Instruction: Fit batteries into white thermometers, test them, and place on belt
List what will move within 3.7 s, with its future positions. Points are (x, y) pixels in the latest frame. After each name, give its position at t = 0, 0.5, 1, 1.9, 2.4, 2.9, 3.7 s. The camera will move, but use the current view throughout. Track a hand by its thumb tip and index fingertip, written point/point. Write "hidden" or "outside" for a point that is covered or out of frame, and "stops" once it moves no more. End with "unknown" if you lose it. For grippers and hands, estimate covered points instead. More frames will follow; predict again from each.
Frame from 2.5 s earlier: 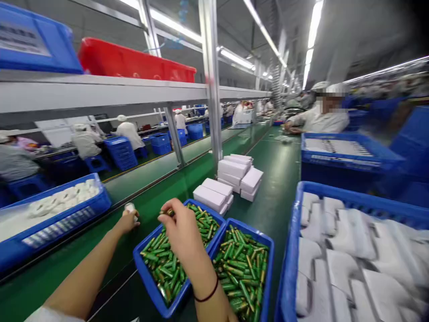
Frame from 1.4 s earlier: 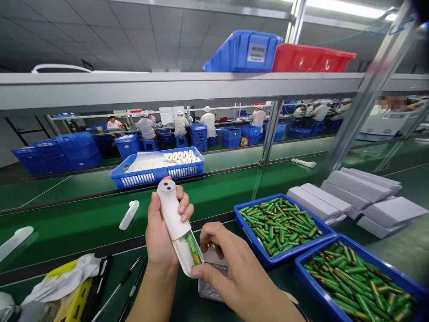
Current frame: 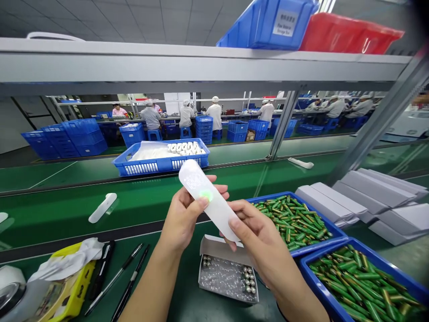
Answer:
white thermometer: hidden (184, 195) (164, 197) (143, 242) stops
open white battery box: (228, 273) (228, 273) (228, 273) (225, 269) (225, 260) stops
small knife with beige handle: (281, 291) (281, 291) (271, 289) (274, 305) outside outside (280, 312)
wrapped pair of green batteries: hidden hidden hidden hidden (240, 297) (250, 308) outside
left hand: (210, 196)/(214, 181) (183, 181)/(187, 188) (172, 192)/(173, 188) (204, 265)/(206, 267) (238, 298)/(231, 278) outside/(240, 320) outside
right hand: (227, 216)/(220, 213) (257, 226)/(245, 219) (284, 298)/(277, 296) (283, 309)/(272, 318) outside (261, 320)/outside outside

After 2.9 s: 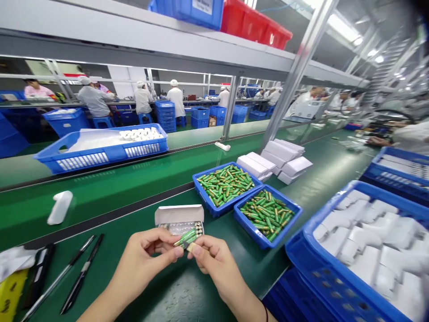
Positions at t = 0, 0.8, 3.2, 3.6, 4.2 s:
small knife with beige handle: (192, 248) (207, 235) hidden (174, 244) (182, 226)
wrapped pair of green batteries: (186, 239) (186, 258) hidden hidden hidden
left hand: (182, 251)/(179, 249) (177, 269)/(189, 263) unknown
right hand: (191, 241)/(190, 257) (186, 249)/(200, 248) unknown

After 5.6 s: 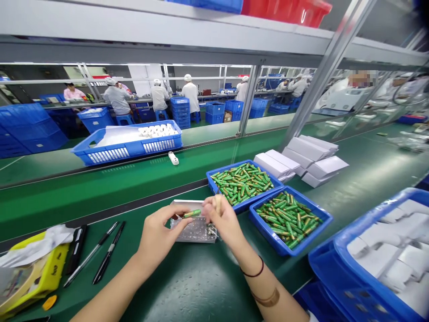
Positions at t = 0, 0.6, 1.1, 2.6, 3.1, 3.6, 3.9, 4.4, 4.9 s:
white thermometer: (174, 158) (174, 158) (174, 158) (174, 158) (174, 158) (120, 165) (133, 157) (153, 173) (114, 176)
small knife with beige handle: (218, 204) (219, 215) (219, 224) (234, 232) stops
green and gold battery: hidden hidden hidden hidden hidden hidden hidden (207, 175) (157, 196)
left hand: (191, 219)/(193, 212) (177, 213)/(177, 209) (183, 220)/(190, 212) (179, 219)/(182, 223) (169, 196)/(177, 196) (125, 169)/(121, 168) (135, 164)/(131, 163) (140, 149)/(147, 142) (106, 149)/(115, 139)
right hand: (210, 200)/(217, 208) (233, 191)/(240, 194) (217, 231)/(222, 235) (224, 189)/(226, 188) (224, 189)/(224, 190) (225, 185)/(224, 188) (225, 184)/(226, 188) (218, 173)/(217, 178) (162, 207)/(157, 213)

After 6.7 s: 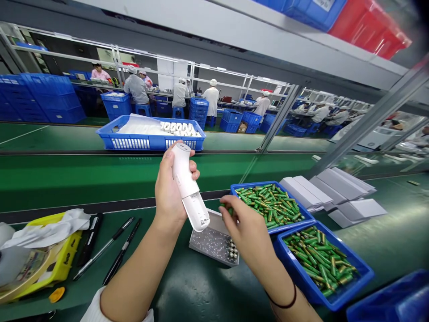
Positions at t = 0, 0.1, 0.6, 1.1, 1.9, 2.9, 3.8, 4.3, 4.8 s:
white thermometer: (190, 188) (191, 188) (199, 190) (199, 189) (206, 189) (218, 176) (188, 182) stops
green and gold battery: (230, 211) (229, 208) (212, 212) (211, 210) (219, 209) hidden hidden hidden hidden
green and gold battery: hidden (242, 207) (241, 207) (240, 205) (216, 212) hidden hidden hidden hidden
left hand: (174, 148)/(181, 144) (176, 150)/(183, 145) (179, 155)/(188, 149) (178, 153)/(189, 150) (187, 160)/(191, 154) (219, 174)/(216, 165) (181, 192)/(188, 189) (183, 224)/(188, 226) (202, 238)/(201, 247)
right hand: (223, 209)/(219, 206) (232, 203)/(232, 201) (217, 228)/(215, 235) (234, 205)/(233, 201) (209, 220)/(210, 200) (227, 197)/(217, 195) (252, 194)/(246, 195) (237, 219)/(229, 218) (232, 214)/(227, 215)

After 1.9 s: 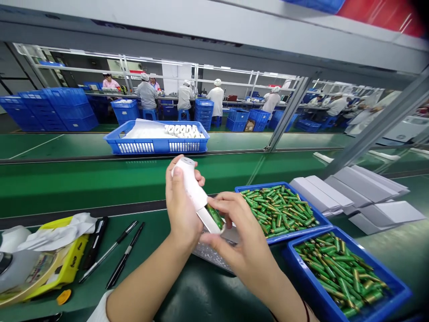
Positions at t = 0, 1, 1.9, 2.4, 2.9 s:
white thermometer: (198, 195) (211, 181) (179, 188) stops
open white battery box: (213, 253) (213, 253) (213, 253) (213, 253) (237, 252)
left hand: (180, 164)/(185, 157) (212, 178)/(213, 168) (182, 195)/(190, 193) (184, 229)/(190, 230) (203, 244)/(203, 253)
right hand: (205, 227)/(206, 205) (223, 202)/(214, 200) (254, 198)/(248, 199) (240, 224)/(233, 223) (236, 219)/(230, 220)

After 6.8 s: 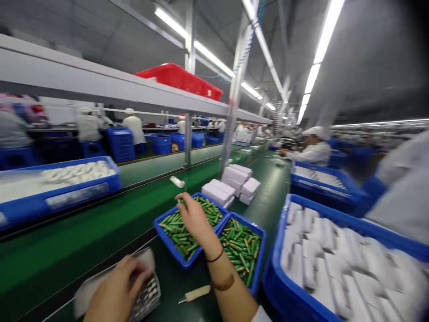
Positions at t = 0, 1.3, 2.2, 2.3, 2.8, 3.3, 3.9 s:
white thermometer: (177, 182) (177, 182) (177, 182) (177, 182) (152, 193) hidden hidden
green and gold battery: hidden (121, 264) hidden hidden hidden (92, 304) outside
green and gold battery: hidden (120, 272) hidden hidden hidden hidden (65, 304)
left hand: (144, 269)/(142, 280) (118, 269)/(119, 261) (148, 212)/(149, 214) (152, 207)/(152, 202) (140, 196)/(138, 195) outside/(32, 233) outside
right hand: (180, 204)/(174, 200) (190, 212)/(192, 217) (185, 232)/(179, 239) (183, 237)/(176, 243) (179, 244)/(172, 249) (111, 316)/outside (52, 313)/outside

